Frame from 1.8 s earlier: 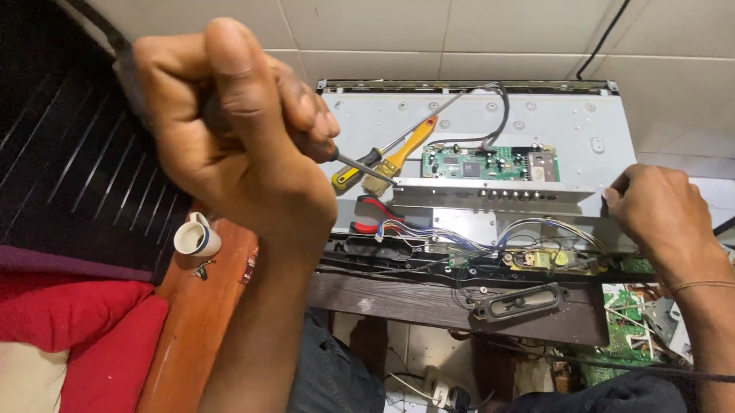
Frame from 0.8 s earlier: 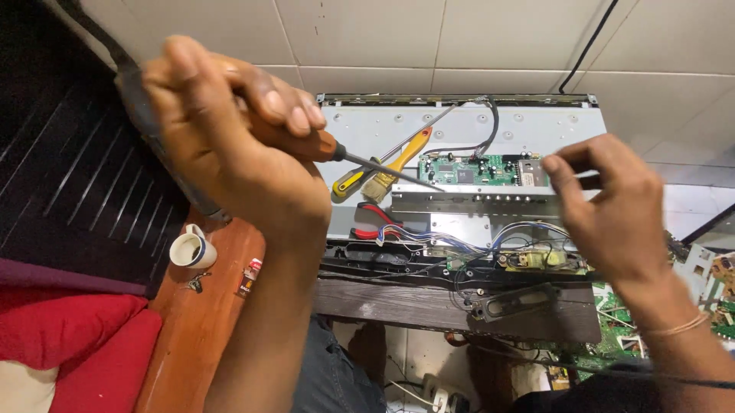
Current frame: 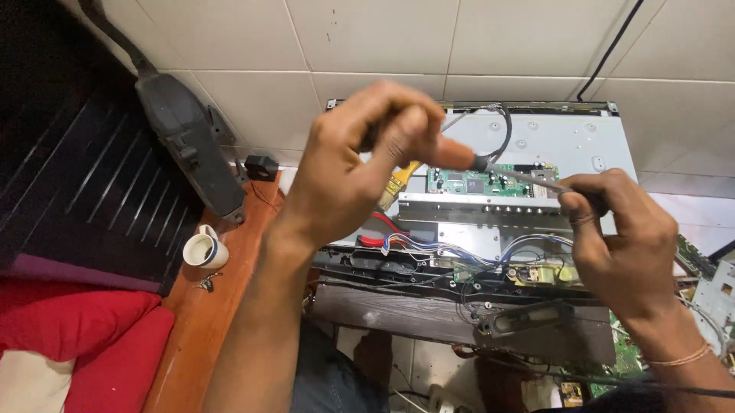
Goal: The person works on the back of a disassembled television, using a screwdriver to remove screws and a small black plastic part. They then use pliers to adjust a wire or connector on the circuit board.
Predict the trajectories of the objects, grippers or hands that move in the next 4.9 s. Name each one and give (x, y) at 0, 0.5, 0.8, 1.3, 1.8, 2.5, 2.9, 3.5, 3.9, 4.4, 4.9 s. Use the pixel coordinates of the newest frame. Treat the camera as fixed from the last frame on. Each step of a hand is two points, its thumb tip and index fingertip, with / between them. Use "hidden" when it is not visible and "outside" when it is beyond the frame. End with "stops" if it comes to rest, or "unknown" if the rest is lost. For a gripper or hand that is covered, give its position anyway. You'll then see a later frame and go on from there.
orange-handled screwdriver: (487, 168) (466, 189) (486, 164) (518, 145) (592, 129) (585, 124) (598, 124) (652, 112) (658, 106) (636, 106) (647, 94)
left hand: (422, 119)/(435, 120) (459, 172)/(442, 163) (447, 166)/(435, 162) (444, 136)/(430, 112) (427, 167)/(424, 162) (520, 110)/(492, 114) (521, 99)/(489, 97) (505, 100)/(484, 104) (475, 110)/(465, 108) (467, 107)/(458, 113) (436, 159)/(432, 163)
right hand: (561, 195)/(561, 192) (555, 182)/(560, 174) (574, 161)/(579, 158) (584, 162)/(591, 173) (630, 163)/(628, 176) (623, 159)/(622, 171) (636, 159)/(627, 171) (678, 153)/(671, 162) (686, 146)/(675, 158) (667, 146)/(660, 154) (634, 142)/(637, 168)

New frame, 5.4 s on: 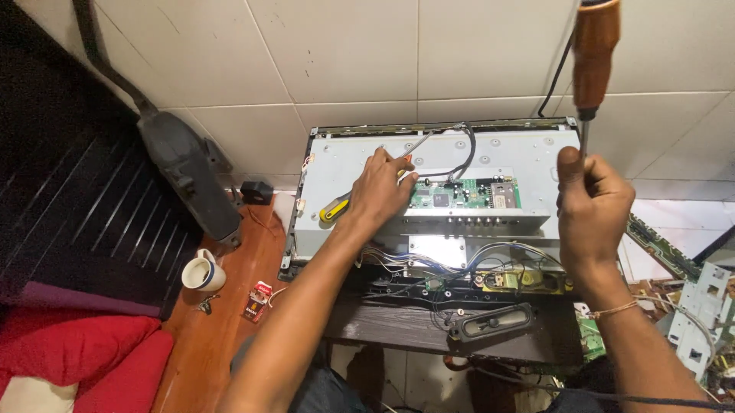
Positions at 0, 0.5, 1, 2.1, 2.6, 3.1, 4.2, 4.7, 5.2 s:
orange-handled screwdriver: (585, 124) (540, 149) (514, 157) (507, 158) (503, 159) (501, 159) (523, 147) (554, 152) (529, 168)
black cable with connector: (471, 157) (471, 157) (473, 158) (469, 152) (466, 153) (468, 159) (471, 158) (471, 156) (462, 145)
left hand: (416, 174)/(411, 167) (450, 179)/(439, 178) (450, 181)/(444, 181) (442, 160)/(439, 164) (431, 164)/(432, 166) (425, 187)/(429, 182) (436, 188)/(435, 186) (454, 173)/(446, 175) (434, 149)/(431, 155)
right hand: (569, 150)/(573, 197) (531, 161)/(549, 206) (511, 171)/(521, 209) (508, 178)/(516, 209) (506, 179)/(518, 209) (504, 179)/(517, 209) (521, 166)/(544, 205) (560, 176)/(567, 194) (546, 194)/(551, 195)

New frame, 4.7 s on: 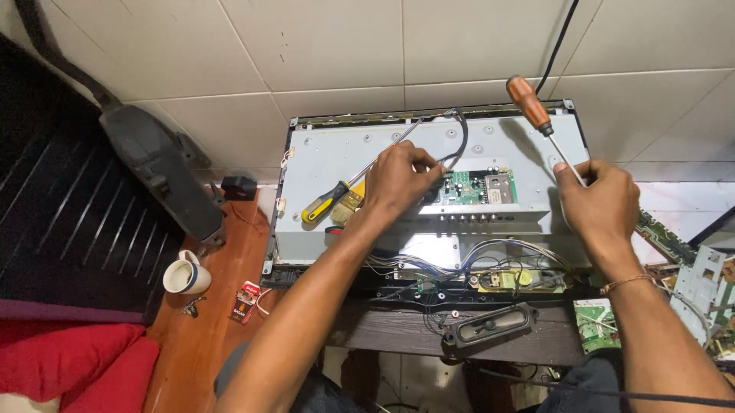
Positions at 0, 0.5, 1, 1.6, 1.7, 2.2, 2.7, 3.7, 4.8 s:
orange-handled screwdriver: (552, 140) (527, 159) (519, 160) stops
red and black pliers: (335, 237) (335, 237) (335, 237) (335, 237) (335, 237) (335, 237) (335, 237) (334, 253) (398, 179)
black cable with connector: (463, 146) (451, 135) (452, 138) (454, 135) (456, 138) (468, 141) (464, 143) (466, 140) (459, 140)
left hand: (446, 166)/(436, 169) (422, 140)/(420, 147) (420, 145)/(420, 161) (423, 155)/(422, 163) (415, 159)/(415, 164) (420, 182)/(426, 177) (327, 194)/(316, 188) (331, 251)/(335, 240) (385, 169)/(384, 154)
right hand: (559, 166)/(566, 185) (544, 186)/(548, 186) (546, 174)/(549, 178) (435, 156)/(436, 144) (439, 155)/(440, 144) (456, 162)/(455, 152) (449, 169)/(452, 164) (454, 171)/(453, 163) (434, 173)/(430, 173)

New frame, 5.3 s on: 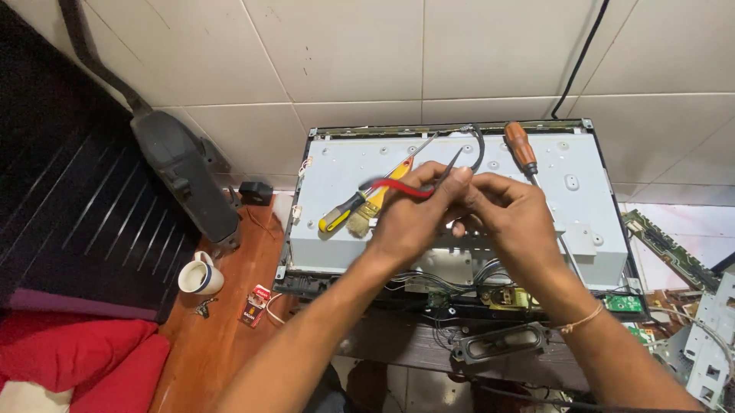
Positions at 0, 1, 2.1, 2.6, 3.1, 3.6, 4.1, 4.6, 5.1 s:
red and black pliers: (423, 194) (416, 178) (424, 183) (430, 186) (437, 190) (434, 199) (430, 193) (421, 187) (434, 178)
left hand: (476, 173)/(472, 185) (435, 182)/(431, 184) (439, 183)/(432, 188) (444, 191)/(437, 193) (443, 194)/(441, 193) (432, 203)/(440, 198) (431, 199)/(436, 193) (435, 191)/(438, 186) (442, 188)/(443, 187)
right hand: (454, 185)/(446, 189) (459, 190)/(456, 184) (461, 191)/(457, 185) (463, 192)/(459, 185) (465, 191)/(462, 185) stops

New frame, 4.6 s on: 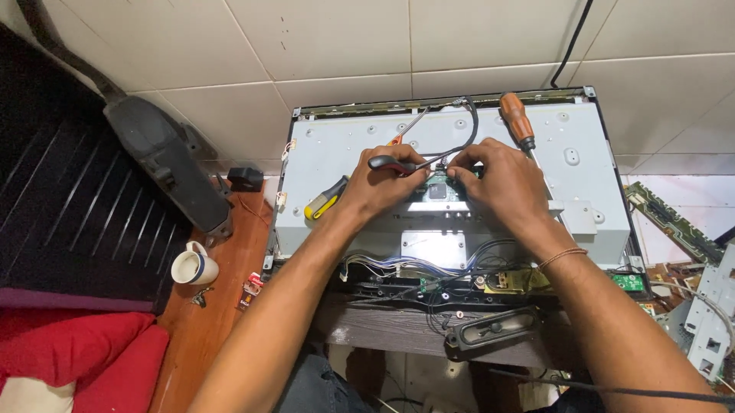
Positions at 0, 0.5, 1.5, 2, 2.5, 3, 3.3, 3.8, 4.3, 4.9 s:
red and black pliers: (404, 169) (417, 158) (422, 157) (423, 159) (427, 164) (424, 165) (417, 166) (418, 170) (429, 187) (420, 179)
left hand: (424, 171)/(428, 166) (432, 168)/(433, 167) (429, 169)/(432, 168) (428, 171)/(433, 167) (425, 176)/(432, 176) (428, 183)/(436, 180) (431, 173)/(433, 171) (431, 179)/(432, 173) (424, 184)/(435, 177) (421, 184)/(427, 177)

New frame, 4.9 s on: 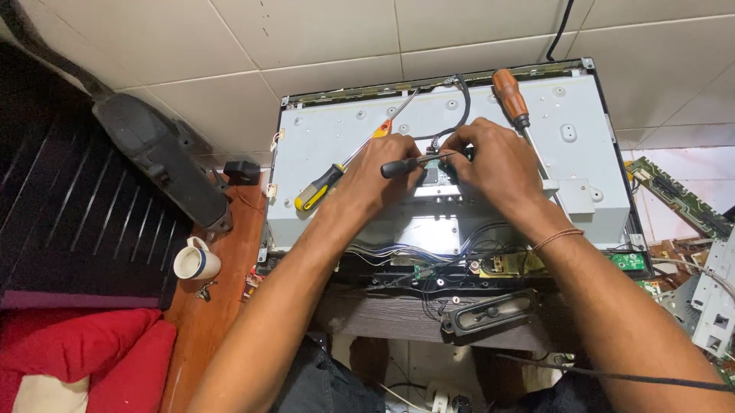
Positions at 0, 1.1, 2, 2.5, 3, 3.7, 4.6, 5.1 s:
red and black pliers: (410, 164) (402, 169) (417, 171) (402, 165) (393, 158) (388, 166) (396, 170) (413, 175)
left hand: (411, 169)/(417, 162) (420, 164)/(420, 166) (422, 164)/(421, 165) (417, 163)/(420, 164) (421, 158)/(423, 161) (416, 164)/(417, 166) (420, 169)/(422, 165) (407, 168)/(418, 162)

